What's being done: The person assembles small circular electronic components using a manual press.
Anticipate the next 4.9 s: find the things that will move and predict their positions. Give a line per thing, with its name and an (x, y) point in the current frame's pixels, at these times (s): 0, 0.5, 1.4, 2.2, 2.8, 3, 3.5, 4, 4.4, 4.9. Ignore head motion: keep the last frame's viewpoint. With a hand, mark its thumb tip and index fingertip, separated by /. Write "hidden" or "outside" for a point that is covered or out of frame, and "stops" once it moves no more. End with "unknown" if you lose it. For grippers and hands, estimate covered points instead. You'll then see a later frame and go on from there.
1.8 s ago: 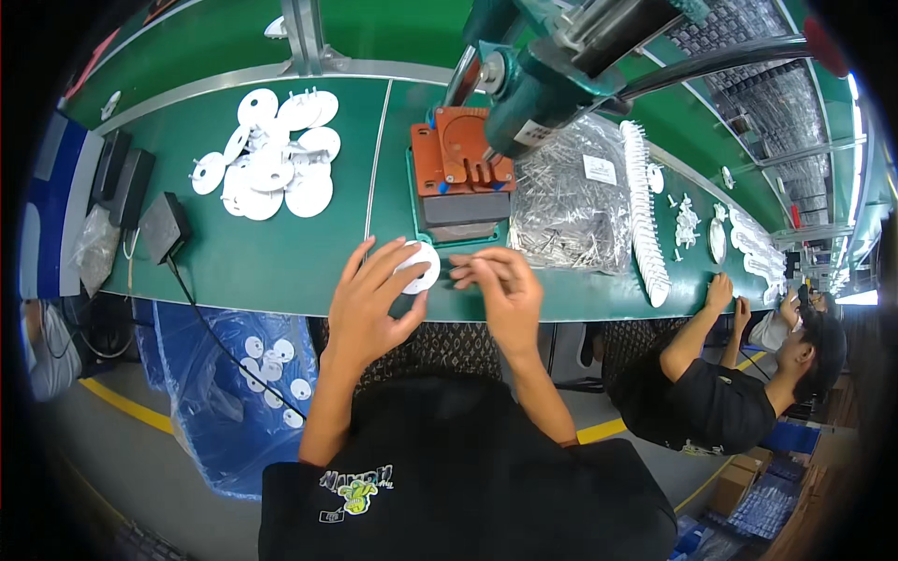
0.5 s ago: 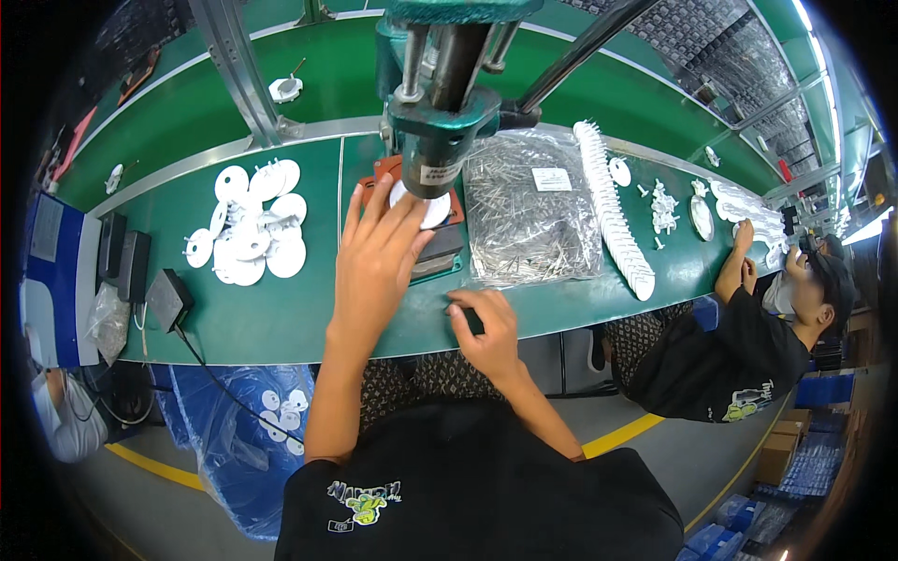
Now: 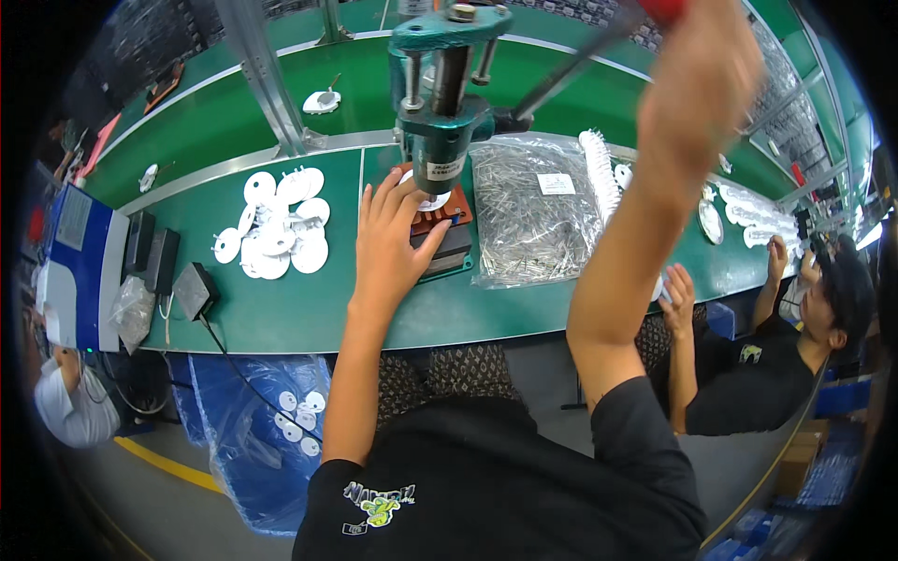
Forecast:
white plastic disc: (432, 198) (427, 207) (640, 195) (612, 171) (612, 171) (612, 171) (612, 171) (612, 171) (612, 171) hidden
white plastic disc: (310, 252) (310, 252) (310, 252) (310, 252) (314, 245) (332, 273) (416, 304) (418, 305) (422, 307) (421, 191)
press lever with red knob: (582, 59) (594, 85) (546, 64) stops
left hand: (441, 225)/(424, 195) (421, 229)/(414, 192) (453, 322)/(458, 308) (324, 266)/(317, 247) (322, 269)/(317, 253) (320, 277)/(308, 257) (420, 323)/(414, 292) (423, 334)/(418, 303) (426, 329)/(416, 305) (442, 231)/(427, 196)
right hand: outside (771, 220)/(735, 80) (603, 218)/(639, 199) (506, 271)/(508, 263) (501, 271)/(504, 264) (509, 281)/(511, 276) (457, 307)/(453, 298) (429, 320)/(428, 312) (440, 329)/(444, 308) (460, 304)/(463, 290)

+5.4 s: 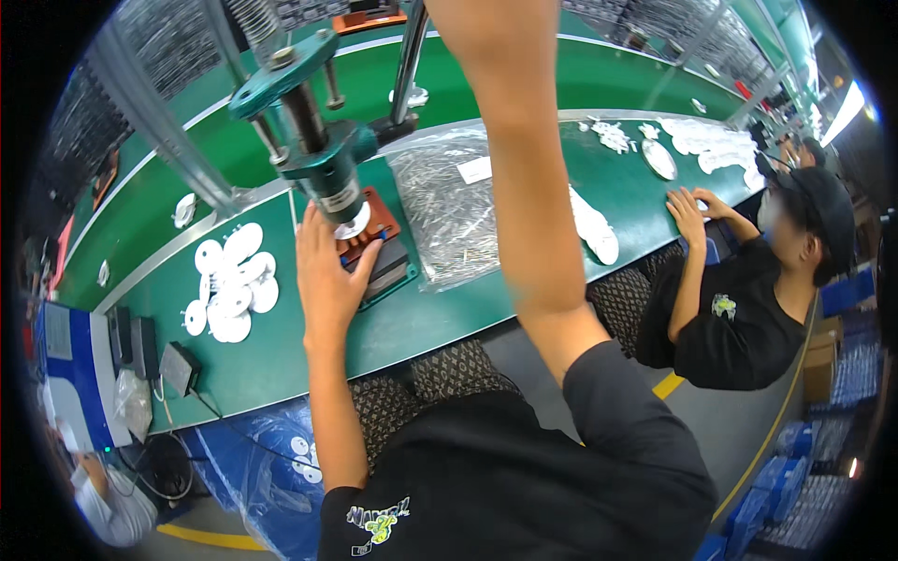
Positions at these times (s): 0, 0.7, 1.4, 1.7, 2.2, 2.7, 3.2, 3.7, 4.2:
white plastic disc: (351, 219) (341, 297) (536, 156) (566, 137) (564, 140) (576, 147) (591, 149) hidden hidden
press lever with red knob: (413, 49) (430, 20) stops
left hand: (373, 243)/(338, 207) (357, 303)/(337, 277) (282, 326)/(280, 312) (271, 329)/(270, 317) (276, 330)/(277, 320) (276, 330)/(277, 321) (281, 322)/(265, 307) (255, 287)/(239, 264) (250, 283)/(246, 275)
right hand: outside (394, 295)/(389, 231) (559, 144)/(581, 134) (560, 144)/(576, 149) (565, 127)/(566, 124) (566, 134)/(569, 131) (535, 181)/(534, 171) (457, 258)/(456, 248) (443, 266)/(446, 256)

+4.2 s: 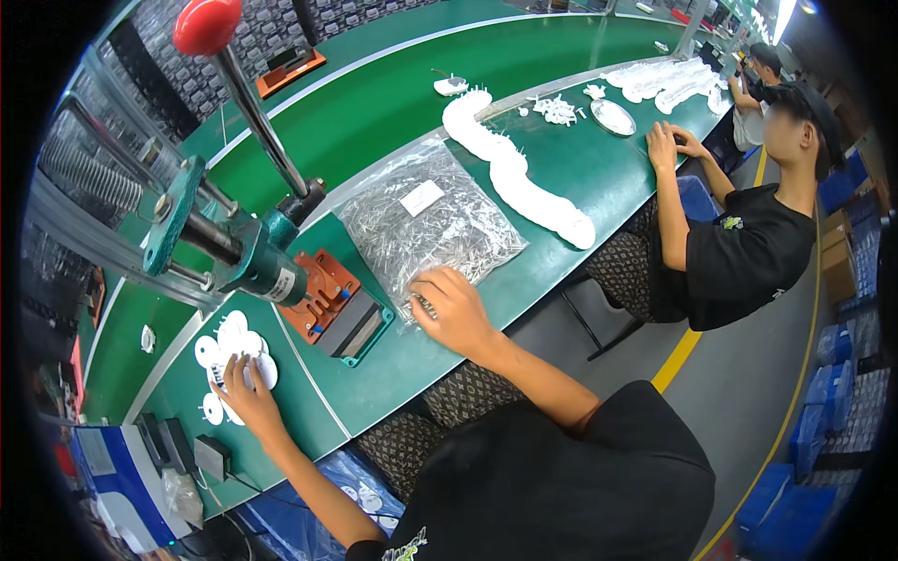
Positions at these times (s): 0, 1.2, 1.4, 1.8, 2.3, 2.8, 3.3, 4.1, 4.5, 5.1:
long row of overlapping white discs: (509, 173) (509, 173) (509, 173) (505, 169) (512, 173) (517, 175) (510, 184) (497, 187) stops
left hand: (250, 364)/(245, 358) (246, 386)/(242, 379) (246, 388)/(242, 379) (246, 388)/(241, 379) (247, 389)/(242, 380) (250, 398)/(245, 392) (501, 163)/(488, 152) (457, 156)/(472, 147) (438, 129)/(450, 122) (441, 124)/(456, 116)
right hand: (415, 301)/(415, 291) (434, 111)/(443, 104) (428, 125)/(430, 115) (438, 134)/(432, 107) (436, 134)/(436, 113) (494, 111)/(510, 106) (493, 143)/(505, 153) (507, 147)/(498, 151) (492, 110)/(488, 122) (460, 99)/(466, 117)

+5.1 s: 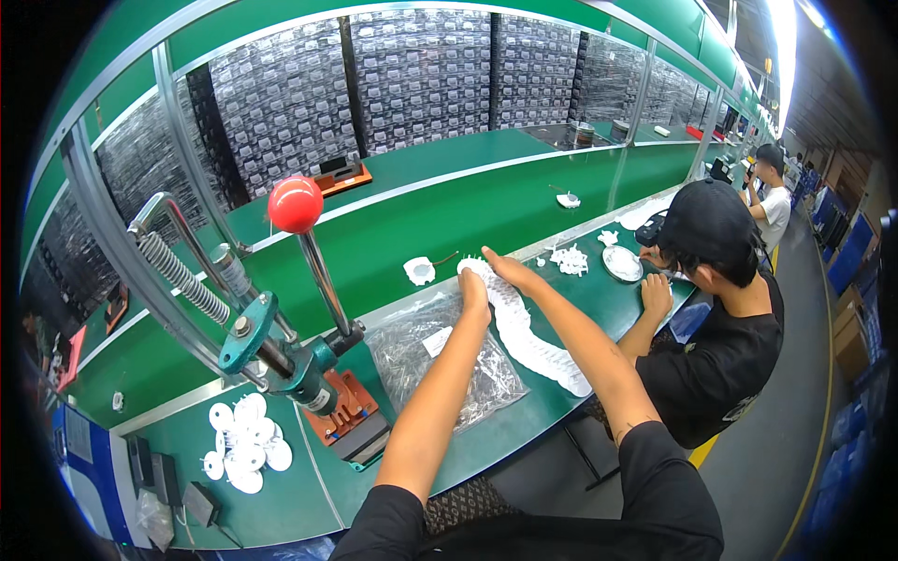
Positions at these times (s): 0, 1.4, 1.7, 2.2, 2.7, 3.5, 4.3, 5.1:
white plastic disc: hidden (257, 454) (272, 468) (299, 466) (349, 486) (353, 483) (348, 485) (340, 397)
thin metal pin: hidden hidden hidden (454, 418) (382, 483) hidden hidden hidden
left hand: (469, 267)/(483, 260) (244, 461)/(240, 451) (251, 462)/(255, 456) (311, 484)/(300, 471) (378, 508)/(361, 488) (366, 509)/(354, 493) (378, 506)/(359, 490) (364, 426)/(341, 403)
right hand: (487, 247)/(492, 261) (445, 413)/(440, 397) (446, 414)/(442, 403) (465, 412)/(459, 406) (386, 489)/(381, 480) (368, 495)/(364, 491) (374, 495)/(369, 490) (402, 423)/(401, 403)

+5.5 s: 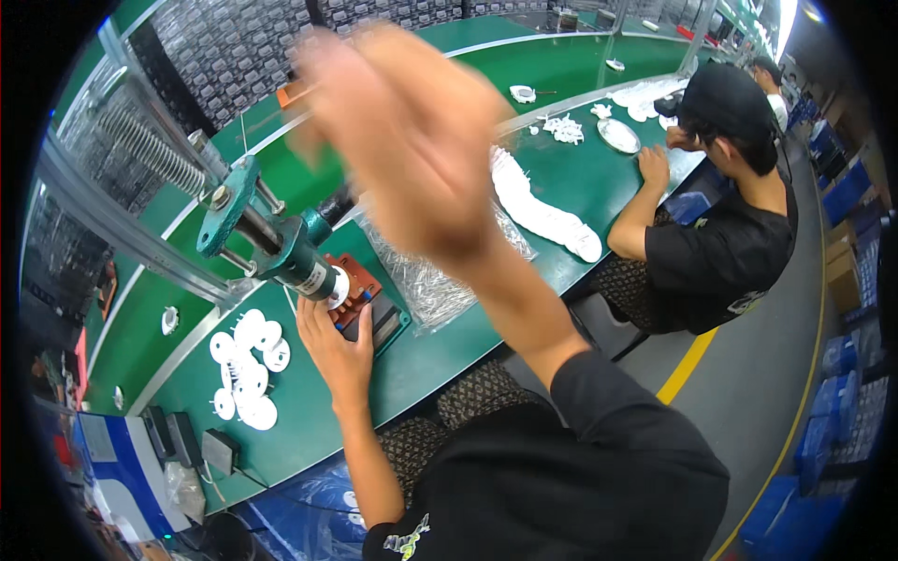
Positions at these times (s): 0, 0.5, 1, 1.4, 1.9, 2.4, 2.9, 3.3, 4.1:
white plastic disc: (334, 288) (337, 290) (418, 343) (421, 345) (540, 143) (544, 149) stops
white plastic disc: (267, 335) (267, 335) (267, 335) (267, 335) (267, 335) (267, 335) (267, 335) (330, 396) (351, 393)
left hand: (360, 310)/(325, 292) (346, 310)/(328, 290) (401, 365)/(404, 349) (396, 347)/(402, 337) (356, 379)/(352, 364) (296, 366)/(268, 346) (293, 363)/(272, 347) (302, 382)/(295, 370) (377, 394)/(332, 373)
right hand: (326, 109)/(334, 153) (397, 221)/(392, 158) (445, 340)/(423, 302) (437, 363)/(420, 304) (523, 160)/(549, 135) (518, 167)/(525, 167) (453, 307)/(445, 298) (451, 316)/(450, 309) (448, 313)/(444, 307)

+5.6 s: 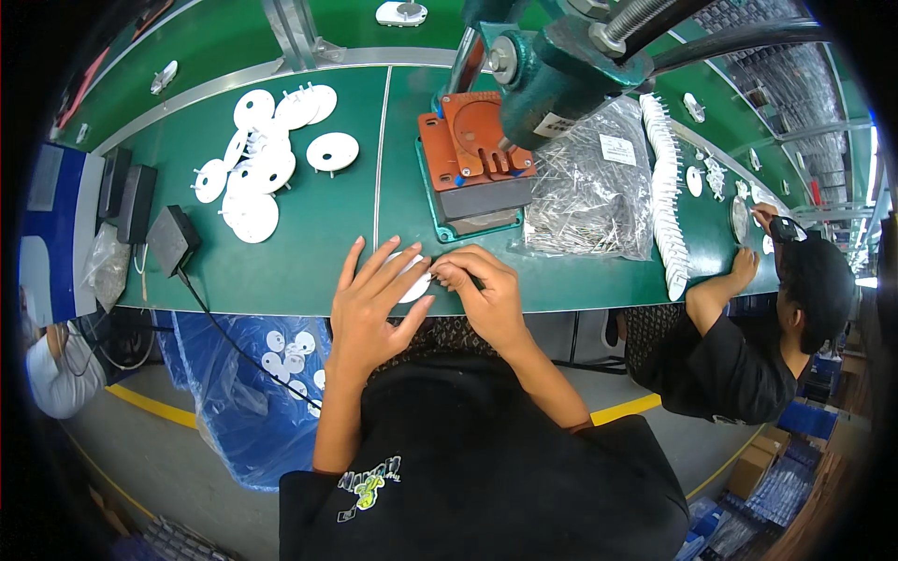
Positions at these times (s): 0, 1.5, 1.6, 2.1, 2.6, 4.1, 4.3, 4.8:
white plastic disc: (408, 276) (370, 288) (384, 267) (488, 175) (493, 142) (708, 204) (693, 184) (715, 193)
white plastic disc: (333, 151) (333, 151) (333, 151) (333, 151) (333, 151) (333, 151) (329, 151) (351, 181)
left hand: (426, 298)/(426, 262) (375, 283)/(368, 252) (376, 284)/(372, 255) (454, 197)/(467, 163) (484, 180)/(473, 124) (368, 194)/(362, 162) (355, 191)/(352, 157) (351, 203)/(349, 185)
right hand: (438, 272)/(435, 265) (375, 281)/(383, 264) (393, 290)/(406, 273) (495, 269)/(501, 269) (641, 177)/(733, 160) (680, 201)/(698, 202) (669, 183)/(685, 183) (628, 221)/(636, 215)

